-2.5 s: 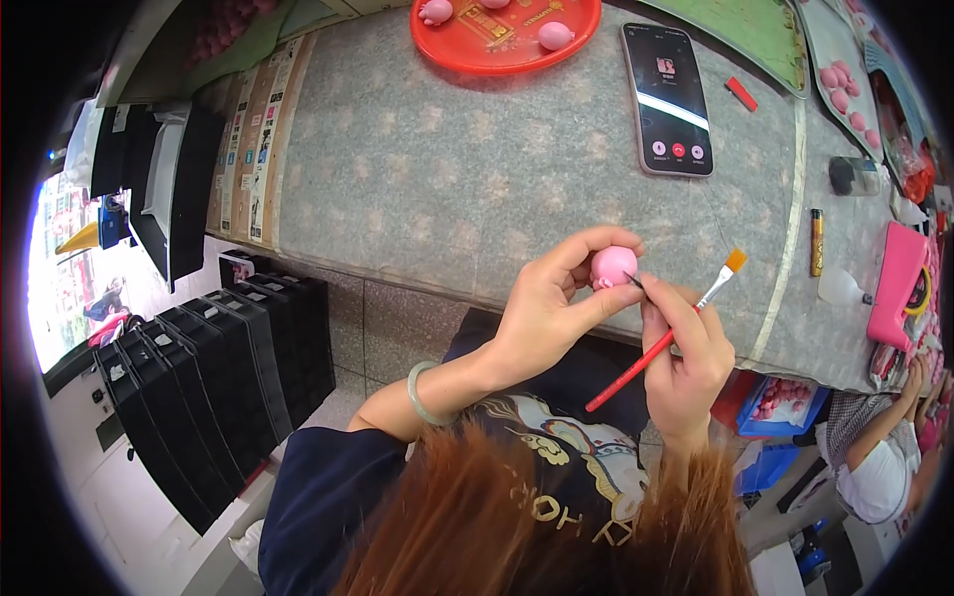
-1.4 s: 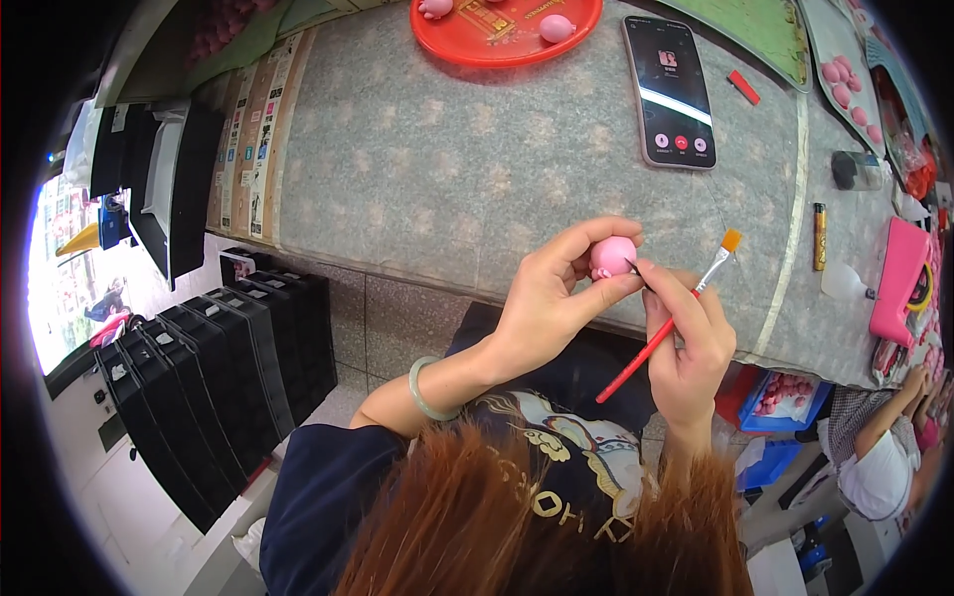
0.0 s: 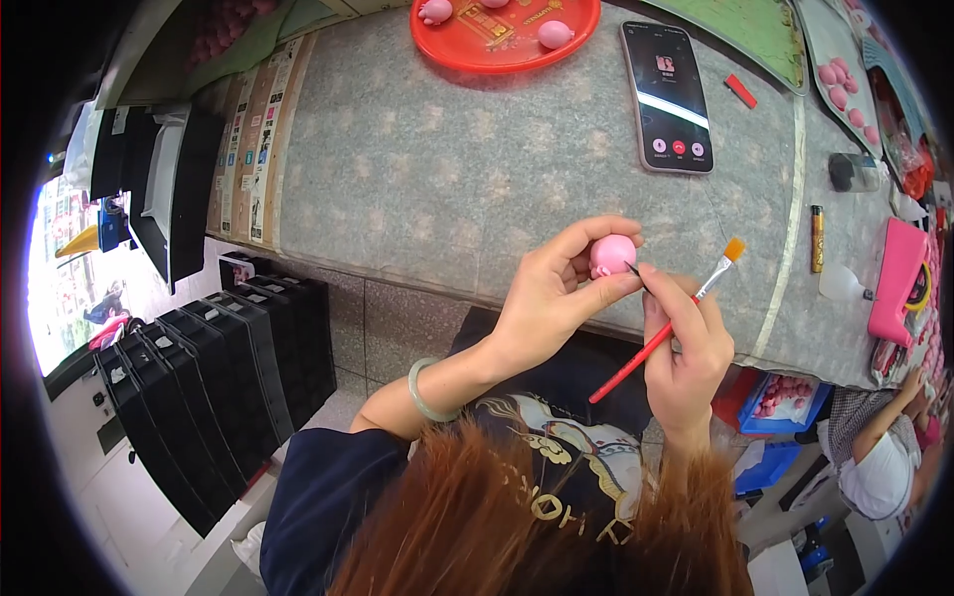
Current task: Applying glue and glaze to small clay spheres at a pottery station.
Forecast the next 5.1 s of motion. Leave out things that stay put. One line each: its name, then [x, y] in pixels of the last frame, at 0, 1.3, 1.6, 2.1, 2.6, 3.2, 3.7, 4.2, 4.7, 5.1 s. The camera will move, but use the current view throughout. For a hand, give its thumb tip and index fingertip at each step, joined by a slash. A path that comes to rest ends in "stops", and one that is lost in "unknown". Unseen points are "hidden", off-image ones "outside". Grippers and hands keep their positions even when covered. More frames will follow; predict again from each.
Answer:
small round pink figurine: [613, 256] [614, 260] [609, 255] [606, 250] [615, 252] [634, 222] [631, 243] [585, 255] [567, 261] [564, 277]
red-handled paintbrush: [668, 326] [672, 322] [659, 320] [663, 322] [666, 321] [678, 284] [683, 304] [761, 259] [848, 334] [846, 343]
craft knife with black tip: [645, 282] [651, 279] [645, 275] [642, 279] [658, 288] [674, 251] [678, 267] [764, 244] [781, 227] [781, 227]
left hand: [627, 285]/[629, 228] [633, 285]/[635, 233] [631, 278]/[629, 229] [628, 274]/[626, 225] [630, 275]/[629, 232] [659, 247]/[648, 206] [646, 257]/[643, 224] [584, 229]/[602, 242] [582, 280]/[581, 236] [576, 292]/[575, 253]
right hand: [656, 300]/[646, 270] [656, 295]/[650, 264] [651, 293]/[645, 261] [653, 293]/[644, 262] [662, 302]/[649, 263] [662, 263]/[652, 225] [675, 280]/[676, 246] [755, 242]/[762, 217] [856, 304]/[852, 266] [857, 316]/[861, 309]

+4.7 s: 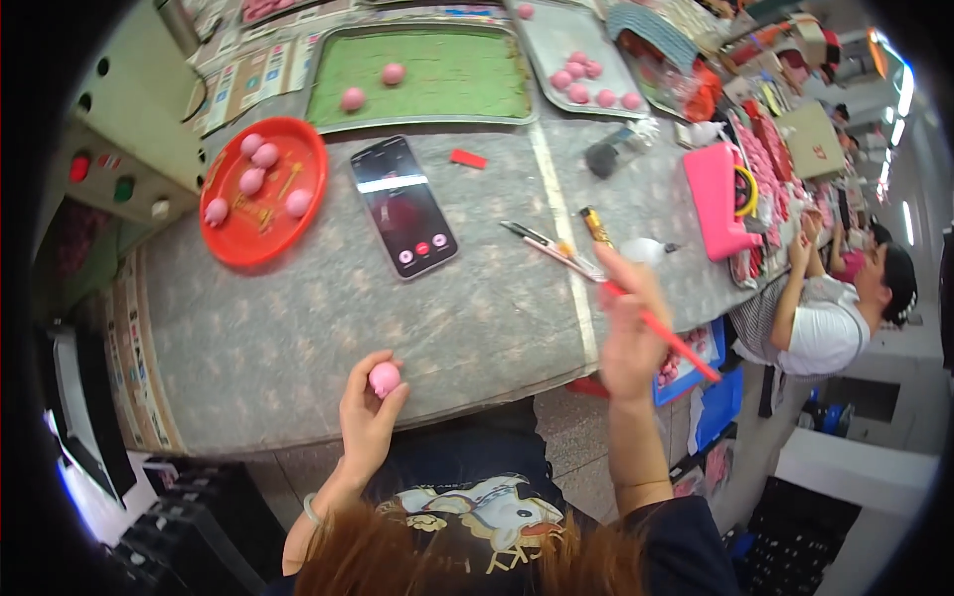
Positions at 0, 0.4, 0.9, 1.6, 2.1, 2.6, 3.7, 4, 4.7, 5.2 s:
small round pink figurine: [385, 378] [391, 390] [413, 399] [421, 400] [427, 400] [415, 349] [417, 352] [419, 351] [413, 351] [420, 373]
red-handled paintbrush: [638, 308] [681, 293] [690, 217] [629, 135] [642, 141] [538, 308] [499, 354] [501, 349] [500, 331] [544, 351]
small translucent squeeze bottle: [645, 252] [645, 252] [678, 202] stops
left hand: [403, 387]/[386, 353] [408, 396]/[390, 368] [430, 403]/[412, 381] [437, 401]/[422, 381] [443, 399]/[428, 379] [434, 365]/[410, 333] [434, 366]/[413, 333] [433, 366]/[413, 333] [430, 368]/[412, 333] [443, 387]/[412, 354]
right hand: [627, 283]/[614, 250] [677, 266]/[681, 256] [673, 200]/[696, 200] [615, 131]/[617, 141] [636, 130]/[639, 143] [529, 303]/[515, 290] [446, 350]/[445, 347] [443, 351]/[447, 350] [453, 332]/[455, 332] [504, 321]/[487, 307]

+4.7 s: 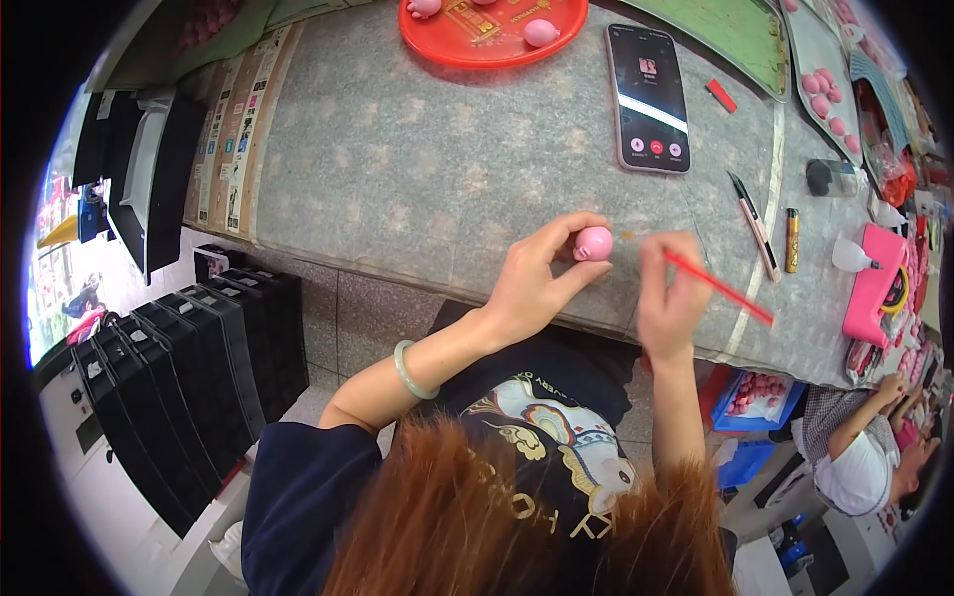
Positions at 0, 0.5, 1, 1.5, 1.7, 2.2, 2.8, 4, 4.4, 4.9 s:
small round pink figurine: [593, 243] [602, 269] [613, 282] [582, 260] [595, 271] [609, 270] [604, 271] [596, 262] [596, 259] [594, 253]
red-handled paintbrush: [698, 273] [734, 317] [706, 340] [741, 274] [746, 236] [677, 364] [662, 366] [646, 357] [648, 354] [644, 347]
craft knife with black tip: [756, 228] [756, 228] [756, 228] [756, 228] [749, 217] [650, 309] [639, 302] [630, 289] [629, 288] [628, 279]
left hand: [601, 270]/[601, 225] [618, 297]/[604, 245] [620, 317]/[612, 257] [599, 277]/[607, 243] [590, 264]/[612, 246] [620, 302]/[626, 239] [620, 306]/[618, 242] [617, 292]/[611, 233] [616, 288]/[610, 233] [616, 281]/[611, 224]
right hand: [651, 246]/[653, 248] [714, 266]/[702, 242] [655, 300]/[678, 281] [734, 235]/[753, 217] [749, 222]/[761, 200] [646, 321]/[655, 277] [631, 318]/[642, 275] [628, 301]/[635, 269] [626, 297]/[629, 266] [628, 292]/[633, 259]

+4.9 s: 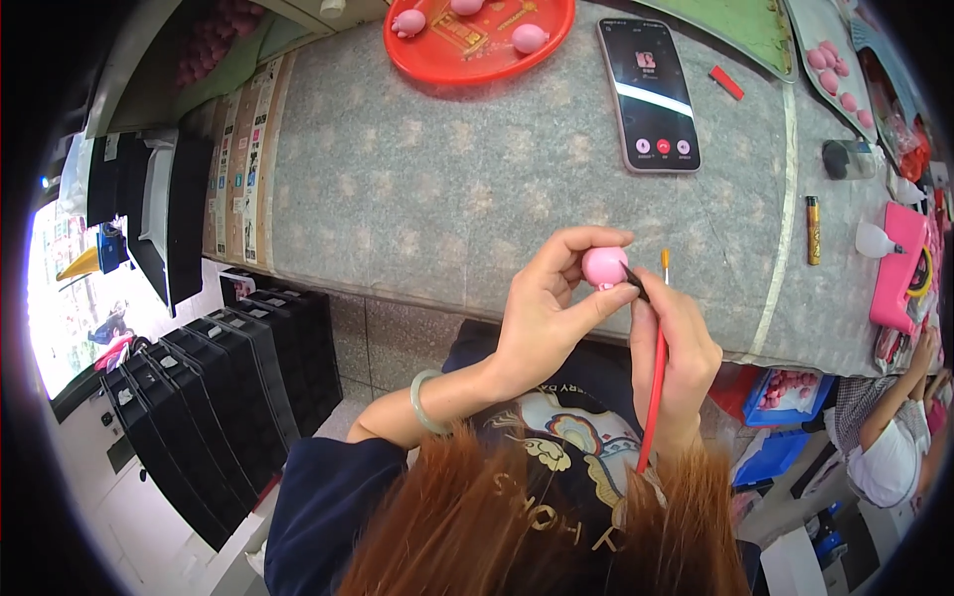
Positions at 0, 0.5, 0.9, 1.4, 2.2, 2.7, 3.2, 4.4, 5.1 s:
red-handled paintbrush: [660, 361] [668, 363] [666, 368] [661, 357] [657, 359] [660, 359] [681, 357] [677, 358] [673, 360]
craft knife with black tip: [641, 291] [648, 295] [639, 298] [635, 289] [640, 296] [641, 295] [666, 294] [647, 300] [643, 304]

